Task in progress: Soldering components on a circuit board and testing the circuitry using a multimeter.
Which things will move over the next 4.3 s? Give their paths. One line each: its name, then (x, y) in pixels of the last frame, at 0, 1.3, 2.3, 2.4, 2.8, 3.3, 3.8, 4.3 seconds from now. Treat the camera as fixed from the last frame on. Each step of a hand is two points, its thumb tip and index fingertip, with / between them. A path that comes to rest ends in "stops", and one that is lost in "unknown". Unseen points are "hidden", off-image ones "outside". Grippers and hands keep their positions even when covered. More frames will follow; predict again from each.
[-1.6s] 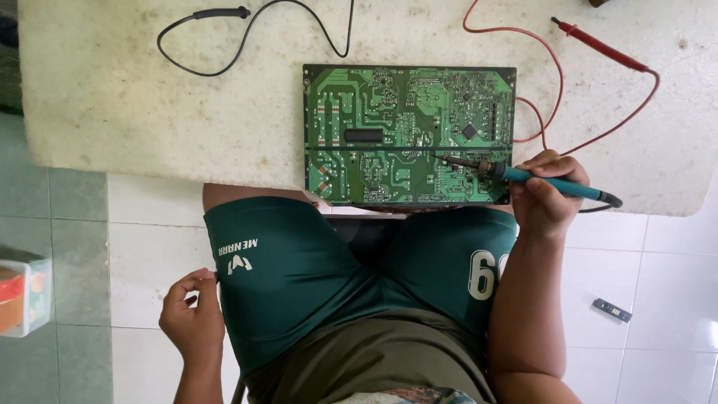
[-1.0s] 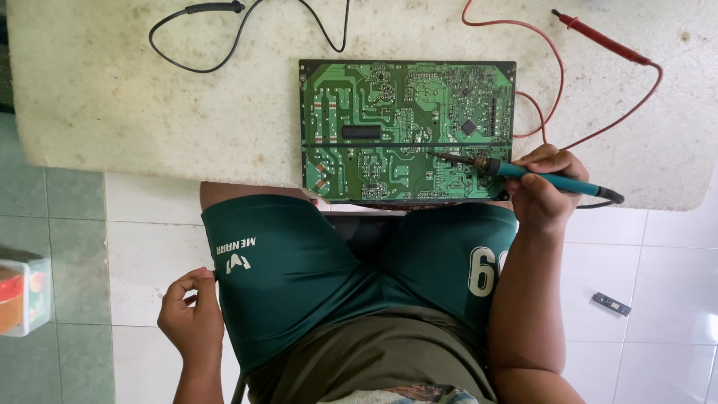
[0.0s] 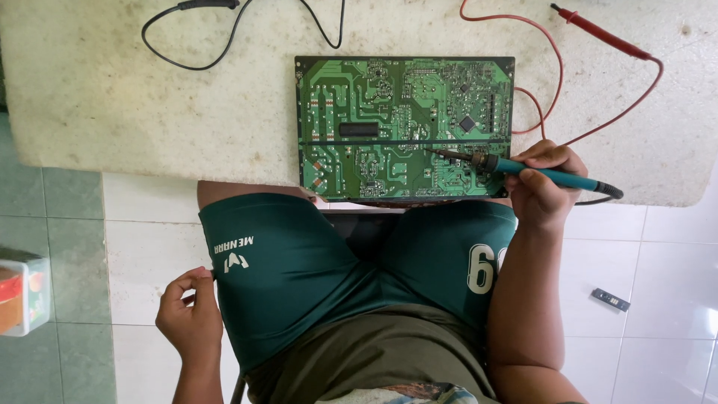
teal soldering iron: (524, 169) (507, 174) stops

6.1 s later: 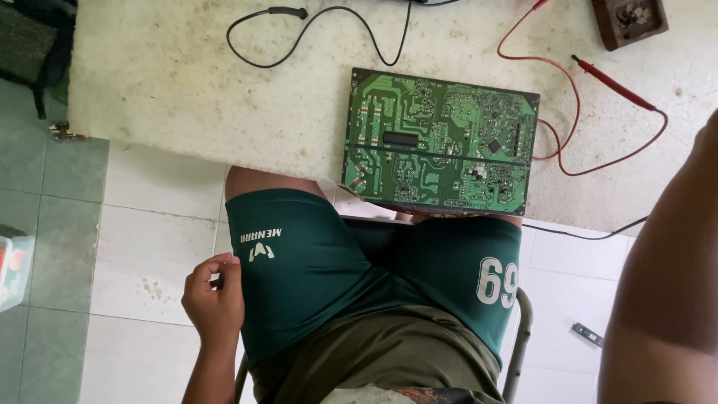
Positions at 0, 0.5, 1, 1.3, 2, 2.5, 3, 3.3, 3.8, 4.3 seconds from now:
red multimeter probe: (615, 85) (615, 85) (615, 85) (615, 85) (623, 91) outside (607, 182) (595, 177) (564, 152) (559, 173)
left hand: (232, 262)/(234, 264) (235, 262)/(235, 263) (235, 263)/(234, 262) (234, 262)/(236, 261) (235, 259)/(239, 260) (284, 268)/(277, 269) (413, 379)/(434, 333) (407, 364)/(426, 331) (315, 96)/(297, 82) (270, 26)/(269, 13)

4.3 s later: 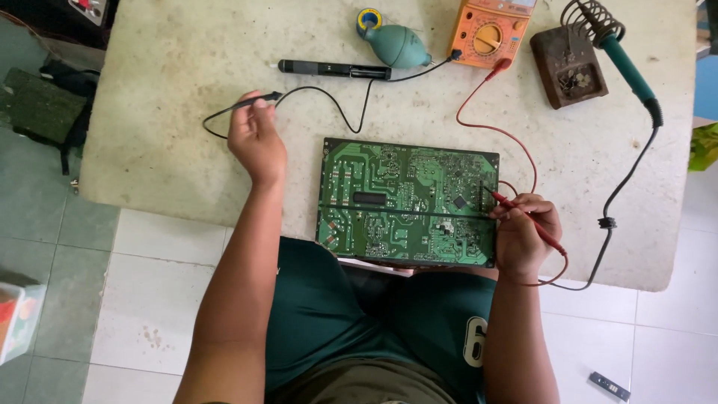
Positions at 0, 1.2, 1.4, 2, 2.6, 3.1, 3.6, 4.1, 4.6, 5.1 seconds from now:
red multimeter probe: (528, 222) (518, 226) (515, 226) (514, 225) (501, 232) stops
black multimeter probe: (259, 99) (415, 193) stops
left hand: (254, 105)/(254, 95) (424, 200)/(424, 194) (420, 200)/(422, 192) (417, 200)/(420, 196) (419, 199)/(422, 197) stops
right hand: (511, 211)/(521, 210) (501, 219)/(512, 219) (500, 218)/(513, 220) (500, 218)/(510, 221) (483, 226)/(495, 230) (476, 231)/(488, 234) stops

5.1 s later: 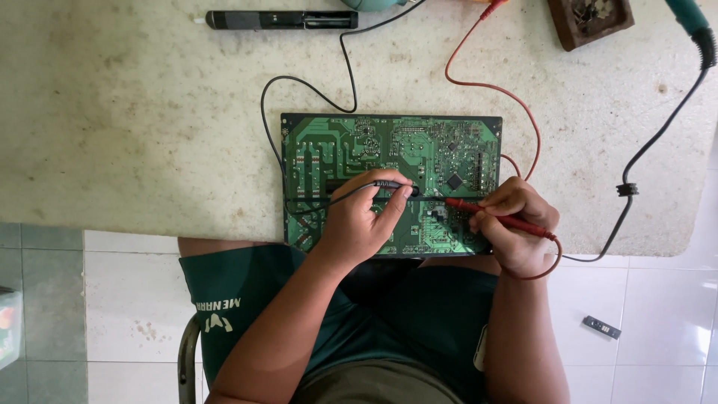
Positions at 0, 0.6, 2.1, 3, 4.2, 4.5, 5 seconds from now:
black multimeter probe: (395, 185) (384, 181) (379, 176) stops
left hand: (406, 185)/(410, 182) (394, 182)/(398, 178) (391, 176)/(393, 174) (393, 176)/(393, 174) (385, 178)/(388, 180) stops

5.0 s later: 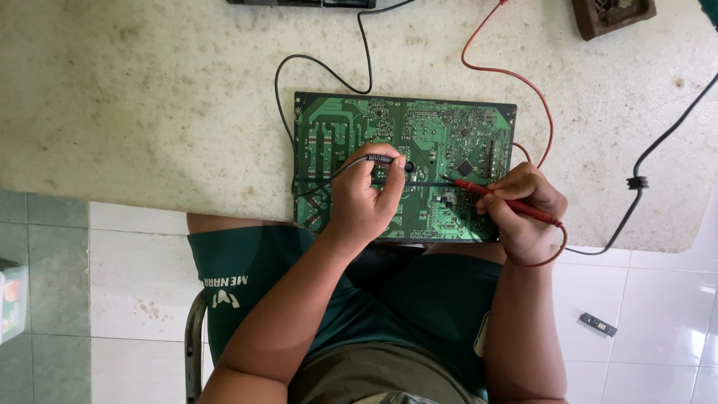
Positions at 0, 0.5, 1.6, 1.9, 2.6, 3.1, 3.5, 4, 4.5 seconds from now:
red multimeter probe: (506, 201) (506, 201) (493, 202) (493, 202) (491, 200) (491, 202) (510, 199) (505, 190) (504, 190)
right hand: (485, 194)/(498, 197) (483, 195)/(498, 198) (466, 197)/(484, 197) (466, 197)/(483, 196) (467, 198)/(482, 196) (467, 198)/(482, 195) (487, 192)/(501, 195) (485, 186)/(499, 191) (483, 188)/(496, 192)

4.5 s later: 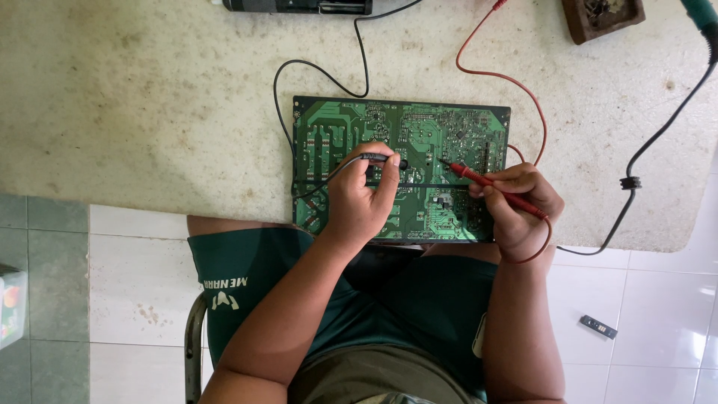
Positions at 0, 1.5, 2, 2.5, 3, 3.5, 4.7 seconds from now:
black multimeter probe: (383, 158) (370, 154) stops
left hand: (392, 158)/(394, 159) (378, 153)/(380, 151) stops

